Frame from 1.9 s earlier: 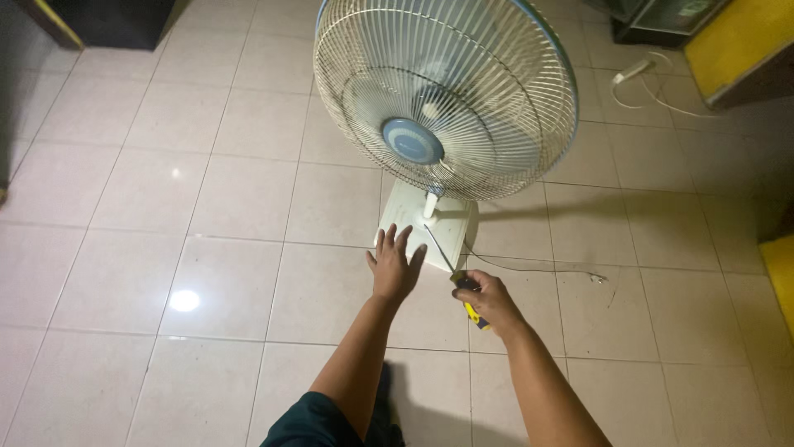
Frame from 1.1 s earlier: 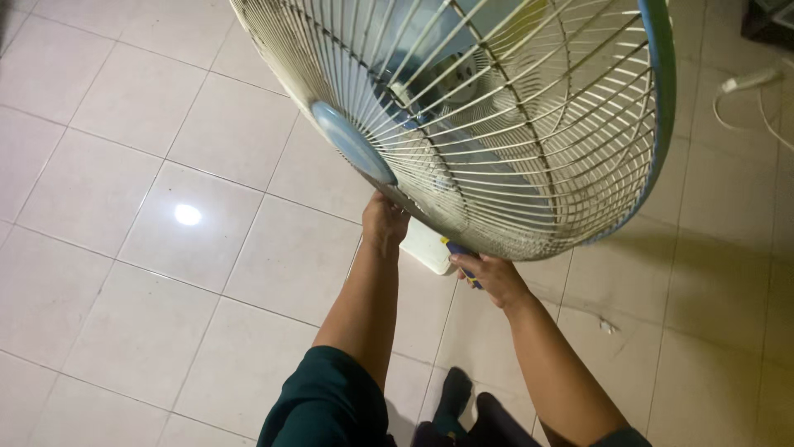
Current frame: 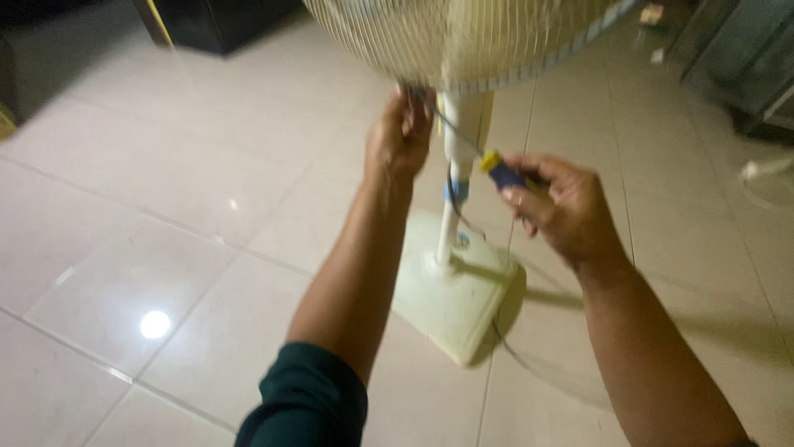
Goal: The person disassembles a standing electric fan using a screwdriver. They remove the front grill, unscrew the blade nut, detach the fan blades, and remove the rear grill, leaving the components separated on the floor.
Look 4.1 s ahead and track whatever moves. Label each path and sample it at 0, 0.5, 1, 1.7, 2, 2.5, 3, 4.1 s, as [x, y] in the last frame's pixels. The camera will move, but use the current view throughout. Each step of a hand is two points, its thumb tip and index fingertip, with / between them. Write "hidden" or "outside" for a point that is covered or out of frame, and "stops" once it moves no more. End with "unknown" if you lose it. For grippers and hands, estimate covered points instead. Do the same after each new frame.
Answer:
blue and yellow screwdriver: [494, 165] [492, 152] [499, 144] [491, 144] [495, 141] [500, 137] [501, 135] [496, 128]
left hand: [395, 90]/[408, 83] [400, 89]/[410, 82] [403, 93]/[411, 88] [407, 97]/[410, 87] stops
right hand: [509, 195]/[505, 167] [503, 178]/[496, 166] [502, 170]/[517, 129] [514, 172]/[512, 135] [516, 161]/[520, 122] [530, 157]/[533, 131] [525, 166]/[541, 138] [521, 167]/[548, 123]

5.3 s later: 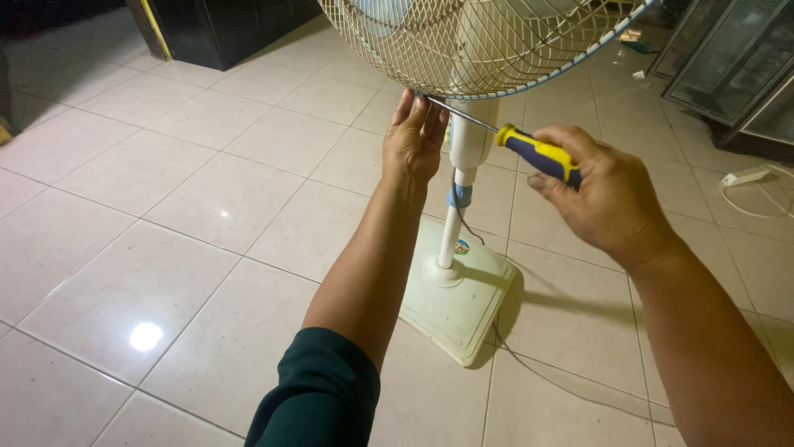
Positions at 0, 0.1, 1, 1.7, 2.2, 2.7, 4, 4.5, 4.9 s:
right hand: [527, 183]/[540, 138] [532, 171]/[534, 144] [529, 174]/[541, 149] [524, 179]/[538, 149] [523, 184]/[532, 141] [533, 182]/[537, 133] [533, 175]/[544, 136] [530, 182]/[540, 136] [535, 164]/[544, 130]

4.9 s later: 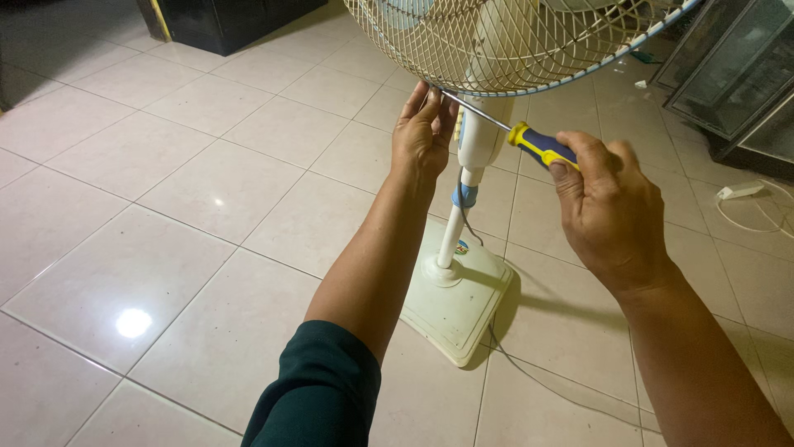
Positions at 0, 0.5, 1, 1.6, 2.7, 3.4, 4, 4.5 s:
right hand: [552, 168]/[564, 134] [557, 165]/[570, 140] [553, 178]/[571, 144] [547, 180]/[568, 138] [554, 182]/[571, 137] [548, 186]/[566, 136] [548, 193]/[568, 141] [543, 175]/[567, 145]

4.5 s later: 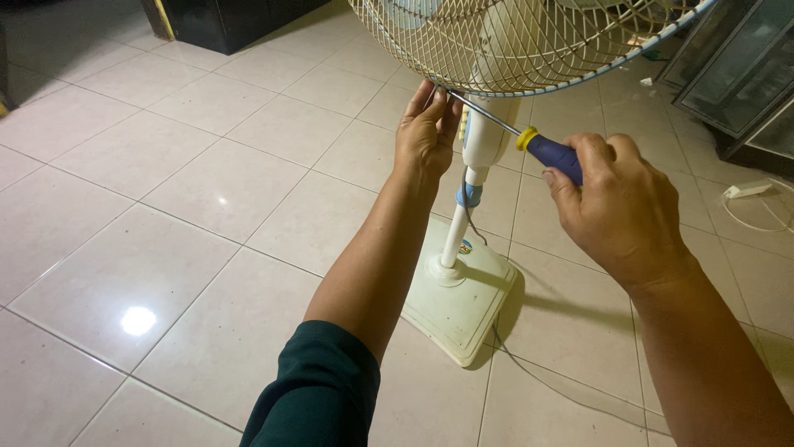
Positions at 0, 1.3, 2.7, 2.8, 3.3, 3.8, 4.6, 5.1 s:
blue and yellow screwdriver: [527, 139] [528, 141] [536, 143] [541, 144] [529, 205] [419, 315] [404, 337] [414, 328]
left hand: [441, 95]/[433, 81] [444, 95]/[437, 81] [444, 99]/[439, 82] [443, 100]/[438, 81] [411, 133]/[409, 118] [362, 279]/[358, 267] [337, 310]/[334, 301] [341, 301]/[337, 293]
right hand: [549, 174]/[573, 144] [535, 180]/[574, 130] [562, 184]/[573, 144] [566, 188]/[578, 147] [554, 238]/[570, 204] [432, 333]/[437, 319] [415, 362]/[422, 348] [417, 350]/[424, 337]

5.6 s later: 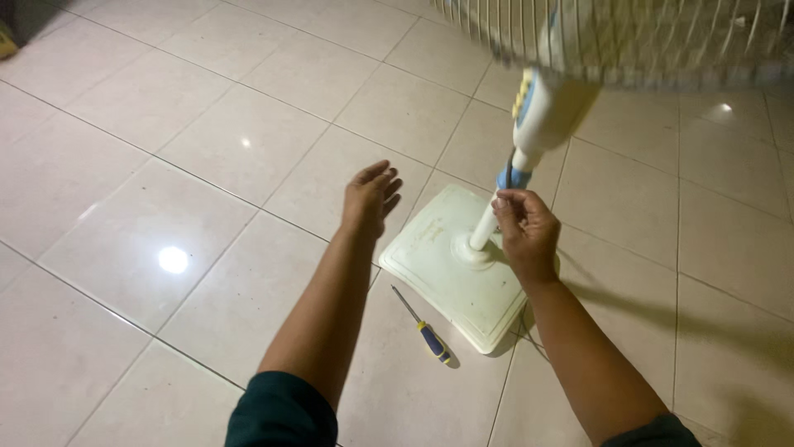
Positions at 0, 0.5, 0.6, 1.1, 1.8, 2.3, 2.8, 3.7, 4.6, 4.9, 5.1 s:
front wire grill with blue center cap: [546, 31] [546, 31] [546, 31] [546, 31] [526, 76] [544, 95] [556, 86] [501, 95] [435, 217] [445, 215] [452, 215]
blue plastic rim ring: [670, 81] [670, 81] [670, 81] [670, 81] outside outside outside outside outside outside outside
left hand: [387, 174]/[386, 164] [388, 121]/[384, 122] [380, 115]/[374, 118] outside [351, 14]/[381, 91] [371, 33]/[437, 71] [397, 25]/[448, 57] outside/[445, 5] outside/[454, 15] stops
right hand: [498, 200]/[497, 196] [623, 174]/[608, 184] [673, 183]/[656, 190] unknown

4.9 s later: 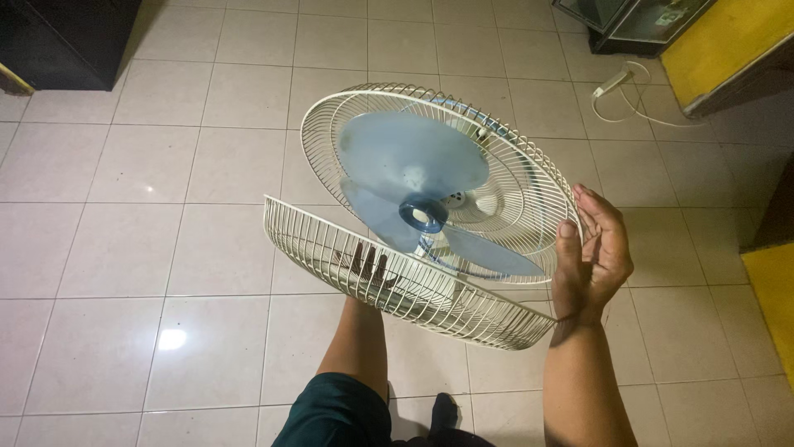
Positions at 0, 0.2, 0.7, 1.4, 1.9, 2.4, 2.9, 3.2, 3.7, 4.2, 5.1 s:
front wire grill with blue center cap: [403, 283] [407, 282] [403, 305] [315, 344] [281, 364] [260, 340] [253, 318] [257, 314] [257, 315] [255, 317] [231, 331]
left hand: [338, 235]/[372, 221] [337, 235]/[371, 221] [332, 255]/[367, 239] [227, 353]/[266, 316] [249, 414]/[247, 414] [263, 392]/[244, 392] [249, 372]/[233, 371] [253, 370]/[239, 366] [254, 373]/[236, 374] [255, 371]/[238, 373] [264, 400]/[248, 399]
right hand: [564, 223]/[580, 198] [568, 231]/[581, 198] [546, 350]/[532, 293] [349, 419]/[348, 412] [317, 401]/[316, 399] [306, 364]/[302, 367] [298, 350]/[294, 353] [301, 350]/[297, 350] [307, 351]/[301, 346] [308, 354]/[303, 347] [306, 379]/[300, 368]

